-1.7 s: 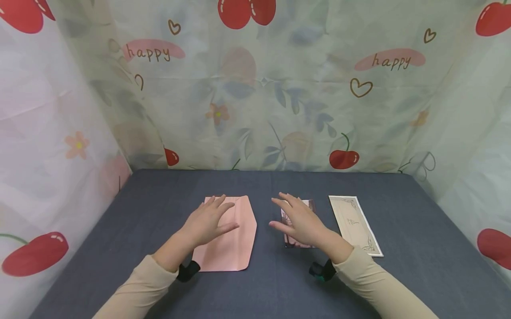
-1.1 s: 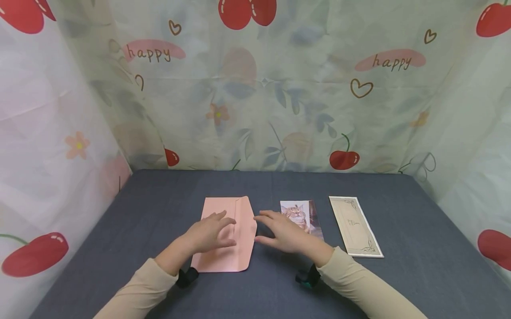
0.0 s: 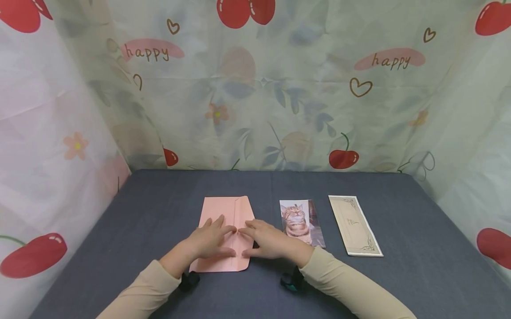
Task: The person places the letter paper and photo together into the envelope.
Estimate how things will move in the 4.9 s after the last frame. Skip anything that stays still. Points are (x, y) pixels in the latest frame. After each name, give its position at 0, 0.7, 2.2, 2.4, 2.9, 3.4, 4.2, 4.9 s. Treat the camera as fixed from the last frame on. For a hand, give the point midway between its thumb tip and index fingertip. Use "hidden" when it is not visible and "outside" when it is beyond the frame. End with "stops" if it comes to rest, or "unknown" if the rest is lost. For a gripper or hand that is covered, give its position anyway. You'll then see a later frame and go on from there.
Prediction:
right hand: (242, 239) (243, 241) (249, 232) (254, 227) (275, 220) (300, 213) (314, 215) (314, 218)

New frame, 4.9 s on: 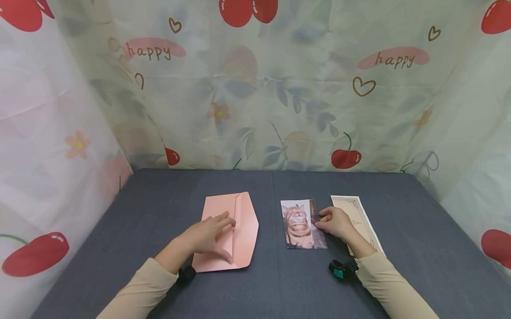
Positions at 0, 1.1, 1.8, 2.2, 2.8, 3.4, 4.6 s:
cat photo: (303, 223) (302, 220) (299, 218) (296, 217) (289, 217) (283, 218) (268, 222)
right hand: (316, 219) (315, 214) (312, 211) (309, 210) (303, 209) (296, 210) (283, 214)

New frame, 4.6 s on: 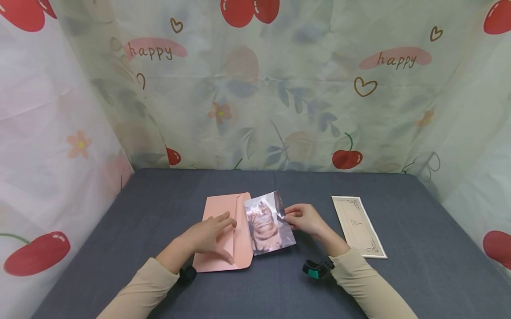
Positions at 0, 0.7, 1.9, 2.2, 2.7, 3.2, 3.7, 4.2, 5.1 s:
cat photo: (269, 222) (264, 223) (251, 226) (248, 227) (244, 227) (240, 227) (237, 228) (234, 228) (229, 229)
right hand: (284, 214) (278, 215) (267, 216) (264, 216) (261, 216) (257, 216) (254, 218) (252, 218) (245, 219)

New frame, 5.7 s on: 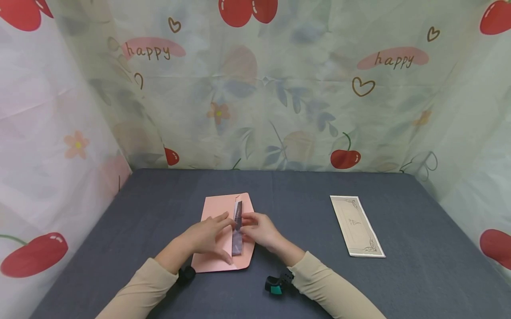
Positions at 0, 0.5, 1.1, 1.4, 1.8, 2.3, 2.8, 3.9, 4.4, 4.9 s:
right hand: (241, 220) (239, 221) (237, 221) (236, 220) (235, 220) (238, 219) (249, 218) (303, 208) (335, 201) (357, 208)

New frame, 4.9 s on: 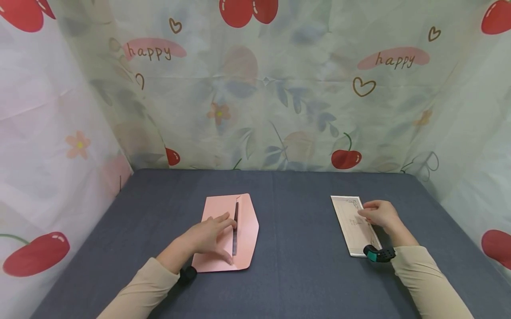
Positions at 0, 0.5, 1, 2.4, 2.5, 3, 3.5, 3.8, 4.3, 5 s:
folded cream letter paper: (357, 225) (356, 225) (357, 225) (348, 221) (348, 220) (340, 216) (330, 215) (325, 215) (316, 217) (304, 221)
right hand: (358, 208) (360, 215) (360, 217) (353, 208) (353, 206) (345, 202) (337, 201) (332, 201) (324, 202) (312, 205)

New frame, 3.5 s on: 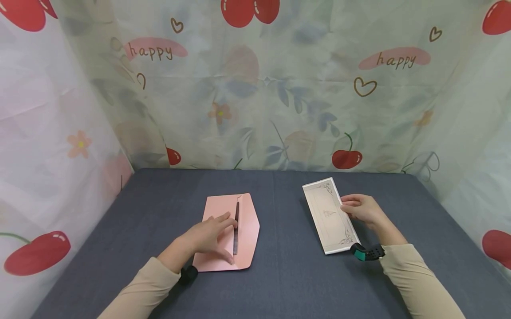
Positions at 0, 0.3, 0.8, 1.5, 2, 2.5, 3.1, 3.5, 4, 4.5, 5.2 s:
folded cream letter paper: (331, 215) (326, 215) (317, 217) (305, 221) (298, 222) (291, 224) (280, 228) (274, 228) (269, 227) (264, 226) (257, 225)
right hand: (338, 201) (332, 201) (324, 202) (313, 205) (306, 206) (298, 208) (288, 211) (283, 212) (278, 212) (275, 211) (268, 211)

